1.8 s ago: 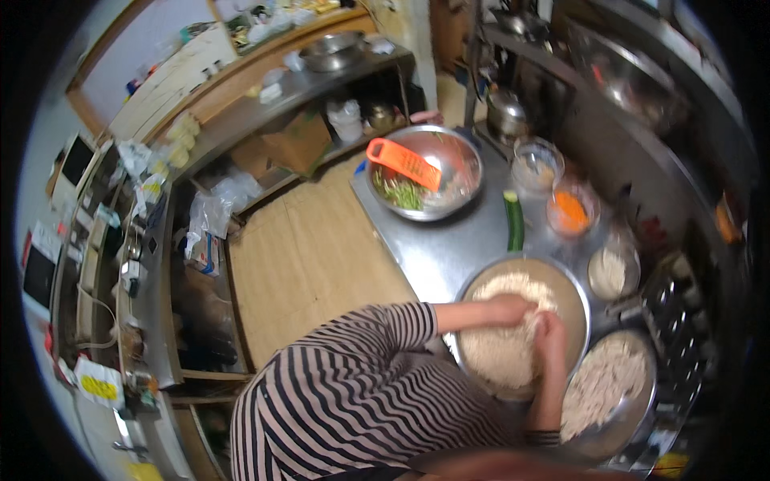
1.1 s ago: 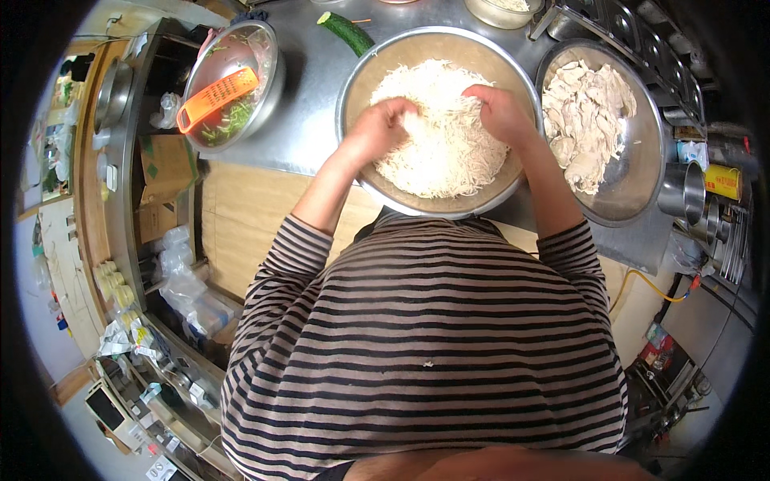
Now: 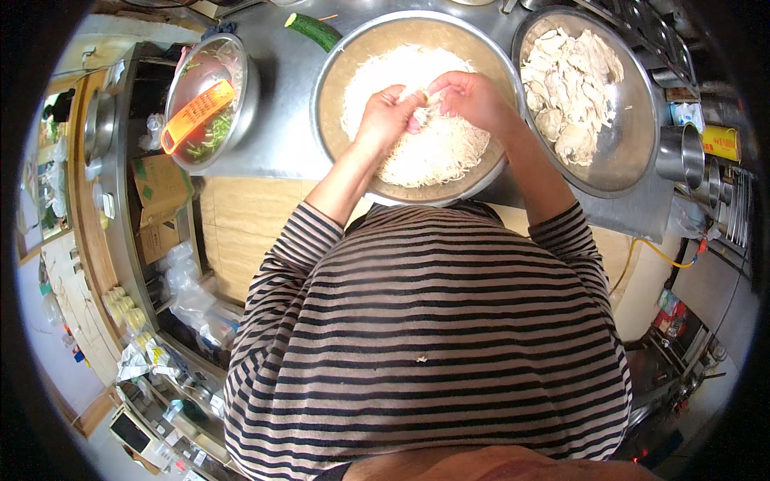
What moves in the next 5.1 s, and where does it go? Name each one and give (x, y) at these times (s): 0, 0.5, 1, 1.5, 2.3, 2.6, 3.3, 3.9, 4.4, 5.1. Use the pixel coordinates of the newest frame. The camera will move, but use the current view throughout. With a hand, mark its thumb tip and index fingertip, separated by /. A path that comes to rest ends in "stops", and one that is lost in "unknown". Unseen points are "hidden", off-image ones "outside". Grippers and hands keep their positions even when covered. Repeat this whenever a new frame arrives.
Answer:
left hand: (420, 94)/(425, 99) (375, 91)/(392, 59) (380, 118)/(393, 106) (398, 114)/(415, 105) (413, 81)/(413, 85) (419, 111)/(418, 82) (366, 90)/(367, 83) (378, 129)/(377, 128) (393, 116)/(392, 109) (381, 131)/(389, 119)
right hand: (445, 101)/(434, 91) (452, 87)/(431, 79) (452, 112)/(428, 103) (451, 100)/(438, 99) (421, 117)/(420, 118) (439, 116)/(421, 85) (478, 90)/(473, 83) (429, 108)/(430, 109) (416, 118)/(418, 114) (433, 136)/(425, 136)

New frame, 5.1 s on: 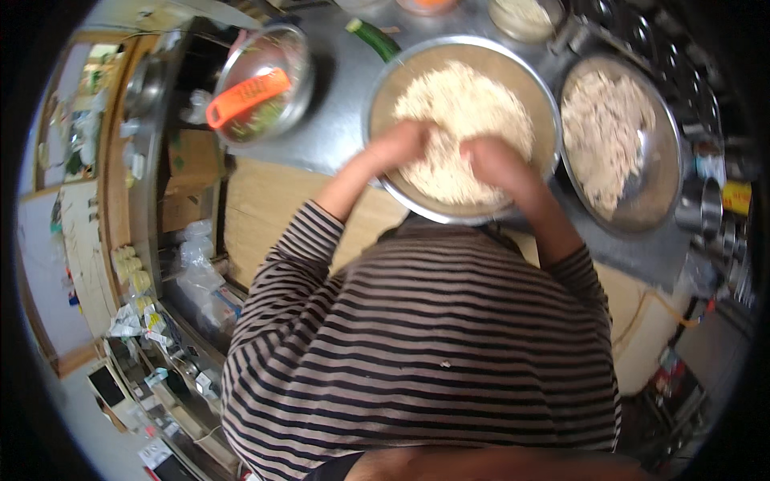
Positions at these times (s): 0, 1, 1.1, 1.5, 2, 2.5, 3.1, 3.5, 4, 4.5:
handful of cooked chicken scraps: hidden hidden hidden hidden hidden hidden (600, 188) (604, 188) (588, 187) (618, 175)
left hand: (426, 145)/(435, 135) (442, 152)/(460, 148) (447, 168)/(456, 163) (432, 120)/(439, 113) (413, 146)/(417, 146) (471, 128)/(476, 106) (476, 135)/(482, 118) (468, 136)/(468, 119) (482, 145)/(482, 129) (472, 142)/(472, 126)
right hand: (473, 158)/(466, 157) (505, 136)/(492, 125) (502, 149)/(492, 139) (494, 156)/(486, 138) (485, 156)/(473, 131) (551, 113)/(550, 100) (620, 148)/(633, 127) (612, 182)/(620, 179) (578, 191)/(609, 177) (609, 168)/(628, 160)

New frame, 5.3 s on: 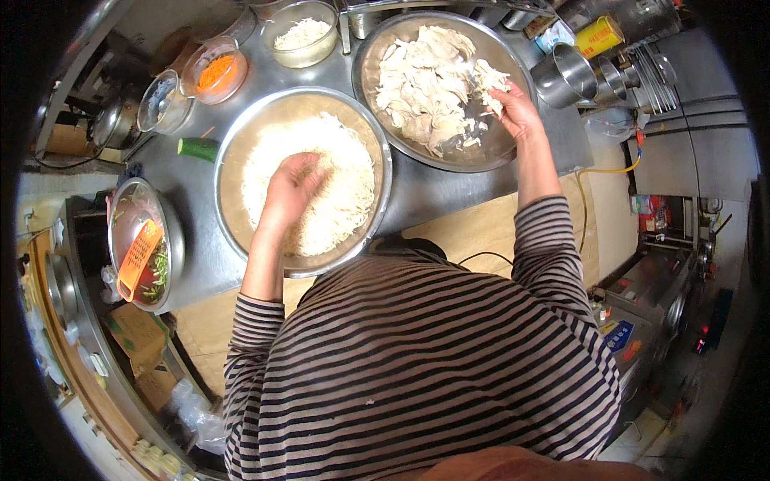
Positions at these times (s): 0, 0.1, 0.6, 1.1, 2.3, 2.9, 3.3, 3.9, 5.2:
handful of cooked chicken scraps: (491, 87) (473, 82) (291, 154) (262, 178) (294, 143) (297, 155) (294, 164) (290, 164) (288, 168)
left hand: (322, 174)/(315, 156) (324, 167)/(313, 142) (266, 148)/(265, 144) (249, 171)/(263, 157) (294, 150)/(295, 133) (291, 158)/(285, 153) (289, 171)/(285, 162) (288, 166)/(284, 161) (285, 172)/(282, 157)
right hand: (487, 90)/(486, 79) (470, 88)/(468, 72) (304, 153)/(296, 143) (265, 173)/(260, 169) (298, 111)/(284, 126) (305, 151)/(296, 140) (296, 151)/(294, 141) (290, 158)/(291, 154) (289, 159)/(287, 156)

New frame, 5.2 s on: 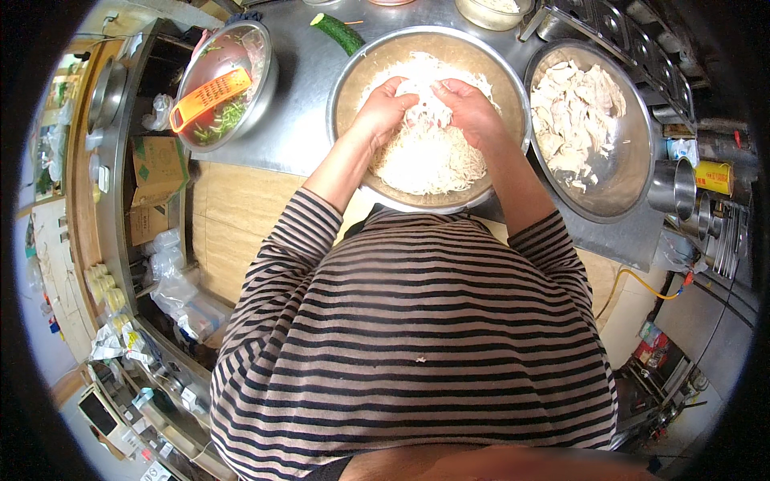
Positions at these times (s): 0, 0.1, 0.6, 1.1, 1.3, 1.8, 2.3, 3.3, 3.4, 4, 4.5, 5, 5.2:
left hand: (421, 101)/(424, 87) (421, 99)/(424, 84) (419, 104)/(423, 87) (423, 98)/(422, 88) (430, 105)/(429, 92) (428, 98)/(430, 86) (426, 99)/(429, 86) (408, 138)/(412, 128) (412, 137)/(415, 129) (426, 106)/(430, 96) (389, 103)/(403, 89) (394, 103)/(396, 91) (425, 106)/(425, 103)
right hand: (432, 93)/(429, 89) (435, 90)/(431, 87) (432, 97)/(426, 82) (432, 100)/(429, 90) (438, 103)/(435, 81) (441, 98)/(437, 81) (435, 102)/(434, 92) (447, 130)/(439, 120) (445, 125)/(437, 118) (452, 100)/(447, 89) (454, 103)/(442, 94) (465, 132)/(456, 129) (452, 124)/(449, 119)

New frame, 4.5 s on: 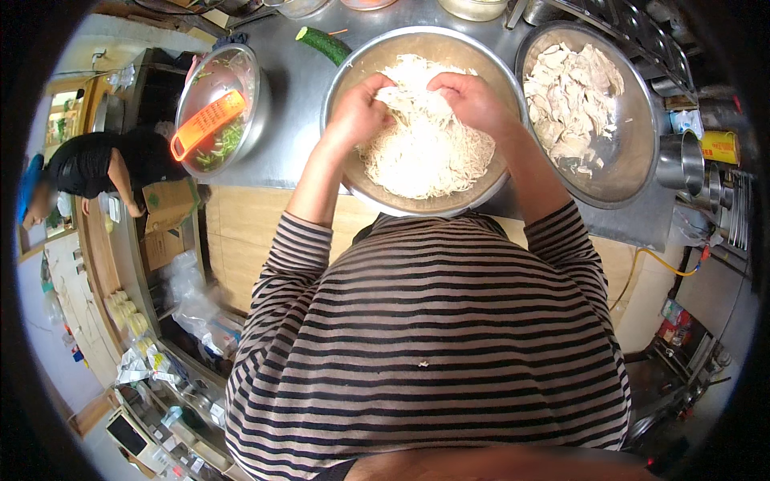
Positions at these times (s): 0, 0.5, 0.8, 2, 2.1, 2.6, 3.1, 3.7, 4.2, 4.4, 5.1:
left hand: (383, 110)/(394, 94) (387, 109)/(388, 97) (419, 109)/(419, 105) (403, 106)/(411, 101) (405, 112)/(414, 105) (416, 108)/(420, 98) (379, 78)/(375, 79) (384, 83)/(374, 81) (398, 124)/(403, 111) (410, 126)/(416, 117) (429, 186)/(441, 143)
right hand: (447, 102)/(434, 95) (462, 130)/(453, 128) (448, 123)/(444, 118) (445, 111)/(436, 91) (446, 138)/(430, 117) (451, 170)/(441, 150) (460, 141)/(455, 123) (473, 126)/(472, 110) (487, 117)/(486, 103) (496, 116)/(495, 103) (586, 124)/(587, 117)

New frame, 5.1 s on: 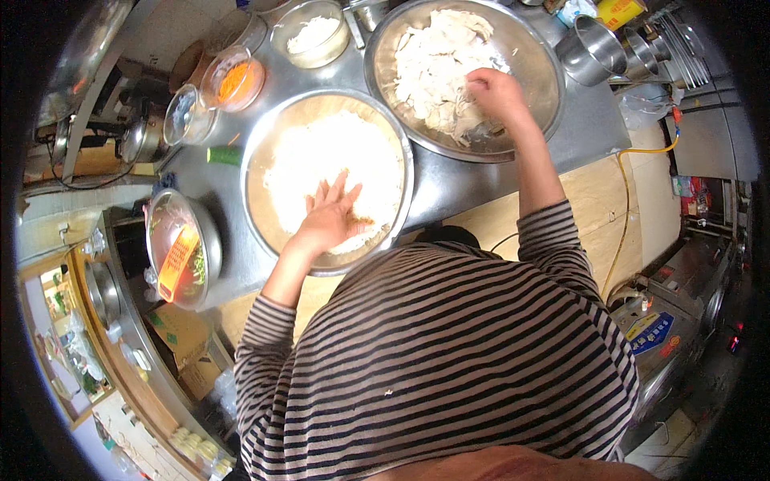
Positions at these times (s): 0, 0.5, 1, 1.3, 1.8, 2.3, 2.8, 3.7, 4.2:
chunk of cooked chicken: (472, 70) (473, 57) (472, 57) (445, 68) hidden hidden hidden (318, 144) (327, 160)
left hand: (364, 230)/(356, 187) (356, 201)/(347, 182) (330, 182)/(324, 172) (342, 169)/(339, 162) (274, 143)/(272, 140) (283, 140)/(275, 135) (277, 162)/(276, 139) (328, 159)/(304, 139) (323, 164)/(320, 153)
right hand: (470, 87)/(469, 79) (474, 71)/(487, 45) (484, 63)/(471, 54) (446, 60)/(435, 48) (308, 144)/(291, 150) unknown

